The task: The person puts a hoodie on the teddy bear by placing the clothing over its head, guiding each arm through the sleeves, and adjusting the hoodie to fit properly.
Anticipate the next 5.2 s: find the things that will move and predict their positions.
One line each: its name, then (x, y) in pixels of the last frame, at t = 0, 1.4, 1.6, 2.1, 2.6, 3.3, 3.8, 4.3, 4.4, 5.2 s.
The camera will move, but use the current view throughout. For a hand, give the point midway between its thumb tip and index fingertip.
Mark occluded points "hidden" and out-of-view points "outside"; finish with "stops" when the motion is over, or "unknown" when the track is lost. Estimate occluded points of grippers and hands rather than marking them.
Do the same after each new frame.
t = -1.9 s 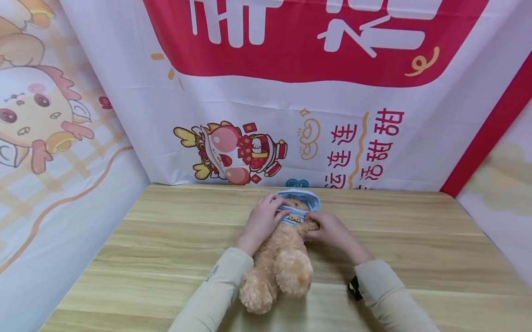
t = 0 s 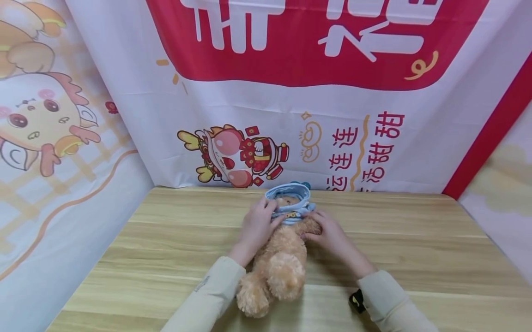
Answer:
tan plush teddy bear: (279, 250) (285, 254) (286, 254) (302, 249) (320, 245) (306, 249) (291, 246) (299, 237) (303, 236) (302, 247)
small light blue hoodie: (291, 206) (292, 207) (293, 206) (302, 200) (308, 191) (291, 188) (273, 189) (271, 193) (273, 194) (278, 192)
left hand: (278, 214) (289, 228) (291, 227) (298, 223) (303, 222) (296, 206) (280, 208) (286, 214) (285, 214) (298, 212)
right hand: (297, 225) (303, 233) (306, 231) (315, 217) (319, 209) (308, 215) (302, 227) (306, 222) (306, 221) (308, 212)

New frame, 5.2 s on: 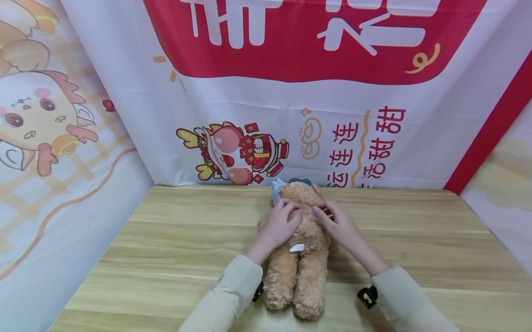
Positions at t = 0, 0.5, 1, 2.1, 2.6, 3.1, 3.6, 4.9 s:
tan plush teddy bear: (303, 244) (302, 249) (301, 251) (300, 254) stops
small light blue hoodie: (278, 190) (279, 192) (279, 193) (283, 192) (283, 194) (287, 196) (291, 197) (301, 205)
left hand: (299, 209) (296, 217) (294, 221) (294, 206) (289, 206) (289, 210) stops
right hand: (309, 209) (305, 198) (308, 196) (303, 204) (303, 207) (302, 211) (303, 209) (308, 221)

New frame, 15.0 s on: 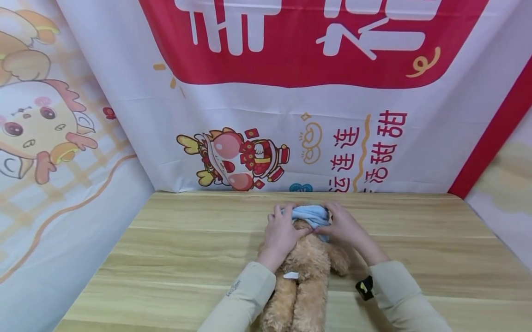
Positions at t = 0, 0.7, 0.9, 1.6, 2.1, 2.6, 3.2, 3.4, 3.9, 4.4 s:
tan plush teddy bear: (303, 267) (304, 266) (304, 266) (305, 264) (303, 265) (298, 264) (301, 265) (304, 262) (307, 257) (308, 257)
small light blue hoodie: (310, 216) (310, 218) (310, 216) (301, 207) (300, 212) (302, 216) (303, 221) (304, 220) (307, 217) (308, 216)
left hand: (300, 216) (300, 216) (300, 214) (297, 219) (292, 218) (290, 225) (295, 245) (296, 245) (298, 234) (300, 239)
right hand: (311, 217) (316, 224) (315, 219) (307, 218) (302, 231) (310, 235) (312, 247) (316, 246) (320, 221) (318, 221)

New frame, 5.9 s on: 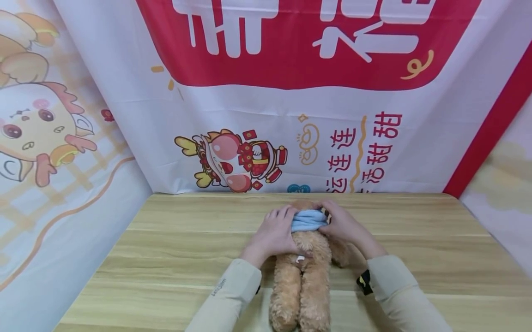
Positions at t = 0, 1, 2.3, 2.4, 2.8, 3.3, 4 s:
left hand: (301, 230) (300, 232) (305, 238) (305, 240) (305, 237) (310, 233) (309, 229)
right hand: (312, 217) (315, 225) (312, 204) (315, 202) (318, 202) (315, 218) (316, 222)

